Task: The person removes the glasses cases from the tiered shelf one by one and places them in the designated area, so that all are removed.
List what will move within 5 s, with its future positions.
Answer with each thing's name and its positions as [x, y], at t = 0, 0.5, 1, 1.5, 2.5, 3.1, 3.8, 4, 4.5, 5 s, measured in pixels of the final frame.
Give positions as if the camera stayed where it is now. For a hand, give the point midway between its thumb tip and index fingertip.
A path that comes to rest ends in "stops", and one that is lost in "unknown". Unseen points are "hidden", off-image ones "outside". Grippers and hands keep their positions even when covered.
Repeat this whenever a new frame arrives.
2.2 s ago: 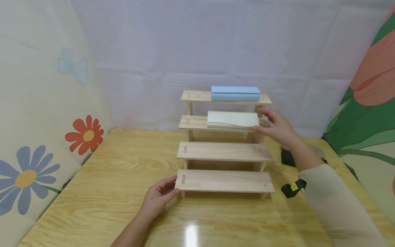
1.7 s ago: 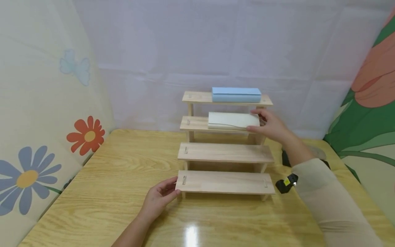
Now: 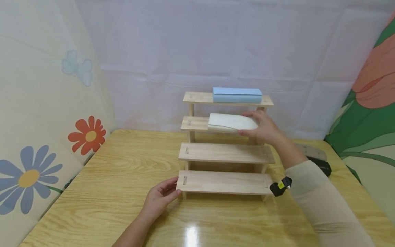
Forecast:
white glasses case: [234, 123] [240, 123] [254, 127] [270, 131] [294, 140] [307, 147] [313, 159] [313, 162] [312, 170] [312, 175]
right hand: [228, 122] [233, 123] [248, 127] [263, 131] [287, 141] [299, 148] [305, 161] [304, 164] [303, 172] [303, 176]

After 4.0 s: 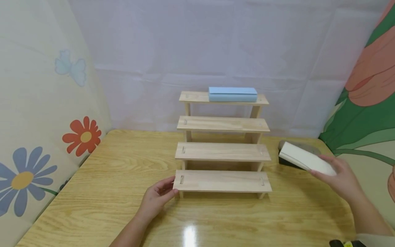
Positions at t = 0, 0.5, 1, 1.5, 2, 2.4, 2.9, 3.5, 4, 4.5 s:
white glasses case: [307, 160] [307, 167] [307, 173] [305, 176] [304, 177] [305, 177] [305, 178] [307, 177] [306, 176] [305, 173]
right hand: [299, 162] [298, 169] [298, 173] [297, 176] [296, 176] [295, 177] [296, 178] [305, 178] [306, 175] [305, 171]

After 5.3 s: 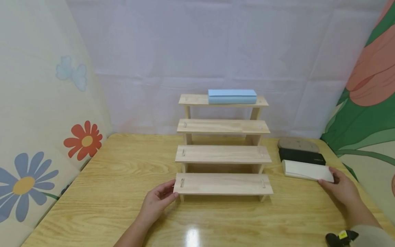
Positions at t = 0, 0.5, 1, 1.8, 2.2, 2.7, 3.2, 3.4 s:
right hand: [310, 170] [309, 168] [307, 159] [299, 143] [292, 135] [280, 124] [270, 113] unknown

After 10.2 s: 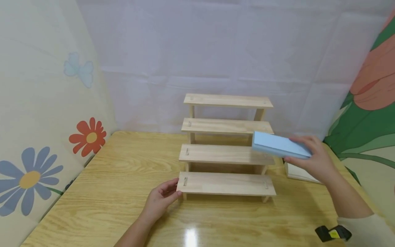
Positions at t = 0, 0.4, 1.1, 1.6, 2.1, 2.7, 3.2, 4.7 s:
light blue glasses case: [281, 147] [292, 154] [307, 168] [314, 177] [317, 185] [318, 191] [315, 192] [316, 189]
right hand: [273, 147] [284, 155] [299, 169] [305, 179] [309, 186] [308, 189] [305, 191] [310, 186]

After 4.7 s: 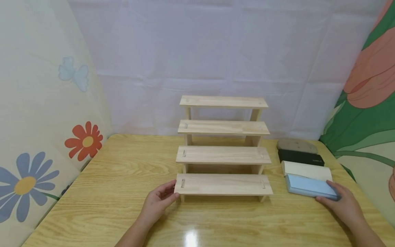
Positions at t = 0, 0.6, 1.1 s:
right hand: [307, 184] [313, 184] [316, 183]

